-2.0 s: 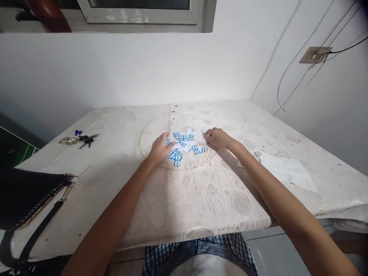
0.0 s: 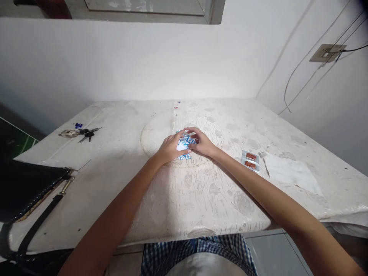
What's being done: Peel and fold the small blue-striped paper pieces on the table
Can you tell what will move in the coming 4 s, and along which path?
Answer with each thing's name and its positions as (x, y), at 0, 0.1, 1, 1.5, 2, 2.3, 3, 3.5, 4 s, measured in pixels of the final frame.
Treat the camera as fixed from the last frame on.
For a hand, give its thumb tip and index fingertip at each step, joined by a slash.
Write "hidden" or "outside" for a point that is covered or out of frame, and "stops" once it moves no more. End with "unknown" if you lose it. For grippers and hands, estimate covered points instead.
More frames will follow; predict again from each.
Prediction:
left hand: (189, 151)/(186, 131) (190, 151)/(189, 134) (190, 151)/(189, 135) (190, 151)/(189, 138) (187, 150)/(186, 138) (185, 148)/(184, 137) (183, 126)/(188, 122) (166, 104)/(161, 93) (180, 156)/(176, 139)
right hand: (190, 146)/(185, 131) (190, 146)/(185, 132) (193, 148)/(185, 133) (193, 149)/(184, 135) (191, 150)/(181, 136) (191, 150)/(181, 135) (190, 130)/(189, 128) (205, 118)/(198, 114) (188, 160)/(184, 142)

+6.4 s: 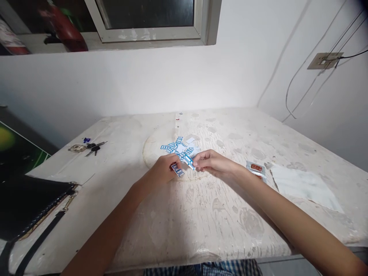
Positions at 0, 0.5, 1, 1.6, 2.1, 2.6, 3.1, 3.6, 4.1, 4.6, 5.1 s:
small stack of blue-striped paper pieces: (177, 170) (185, 182) (185, 182) (187, 161) (188, 165) (190, 167) stops
left hand: (177, 170)/(179, 171) (184, 167)/(183, 166) (186, 176)/(182, 175) (187, 164)/(182, 166) (185, 170)/(184, 172) (186, 169)/(188, 170) stops
right hand: (194, 167)/(195, 167) (189, 171)/(191, 171) (189, 172)/(191, 171) (191, 165)/(194, 163) (195, 166)/(191, 167) (199, 169)/(193, 171) (200, 169)/(193, 171) (198, 169)/(193, 172) (204, 158)/(203, 154) (202, 162)/(203, 160) (206, 161)/(200, 154)

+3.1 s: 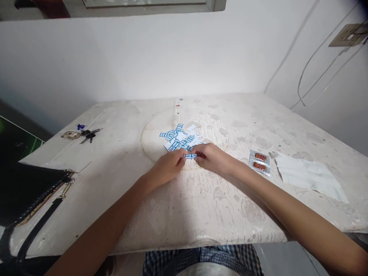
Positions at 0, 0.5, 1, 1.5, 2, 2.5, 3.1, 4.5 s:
blue-striped paper piece: hidden hidden (202, 146) (202, 147) (201, 148) (201, 147) (194, 150) (193, 154)
right hand: (201, 158)/(193, 159) (198, 158)/(193, 160) (205, 146)/(204, 143) (203, 151)/(203, 149) (207, 149)/(200, 142) (207, 149)/(200, 143) (202, 153)/(191, 147) (201, 155)/(190, 142)

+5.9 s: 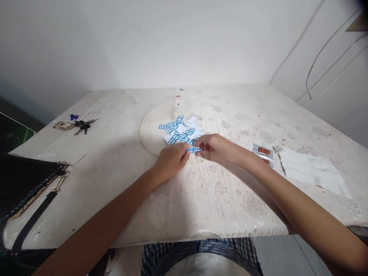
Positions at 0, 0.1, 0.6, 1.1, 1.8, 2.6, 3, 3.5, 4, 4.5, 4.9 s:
blue-striped paper piece: hidden hidden (197, 148) (203, 145) (199, 141) (195, 146) hidden hidden hidden hidden hidden
right hand: (199, 153)/(196, 150) (200, 153)/(200, 153) (204, 150)/(206, 154) (214, 146)/(213, 148) (209, 142)/(209, 146) (200, 149)/(200, 148) (199, 150)/(200, 153) (200, 152)/(198, 153) (203, 140)/(207, 139) (205, 140)/(205, 140) (204, 137)/(205, 140)

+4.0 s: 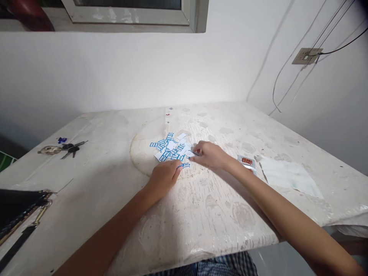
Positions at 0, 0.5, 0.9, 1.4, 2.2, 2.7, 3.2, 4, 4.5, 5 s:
blue-striped paper piece: (191, 154) (190, 153) (190, 151) (190, 164) (190, 161) (183, 168) (187, 163) (187, 165) hidden hidden
right hand: (193, 156)/(196, 155) (195, 156)/(195, 155) (194, 153)/(195, 156) (191, 168)/(195, 168) (198, 164)/(191, 167) (191, 168)/(189, 172) (197, 161)/(191, 164) (190, 157)/(188, 160) (191, 165)/(193, 164) (197, 156)/(195, 156)

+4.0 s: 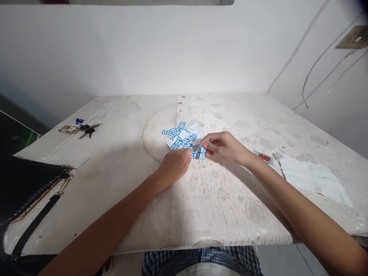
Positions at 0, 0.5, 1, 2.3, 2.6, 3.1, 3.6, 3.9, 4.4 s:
right hand: (204, 146)/(201, 148) (204, 154)/(207, 153) (210, 146)/(208, 145) (200, 155)/(190, 150) (197, 153)/(189, 150) (210, 149)/(206, 140) (208, 152)/(206, 149) (213, 152)/(207, 149) (214, 155)/(206, 144)

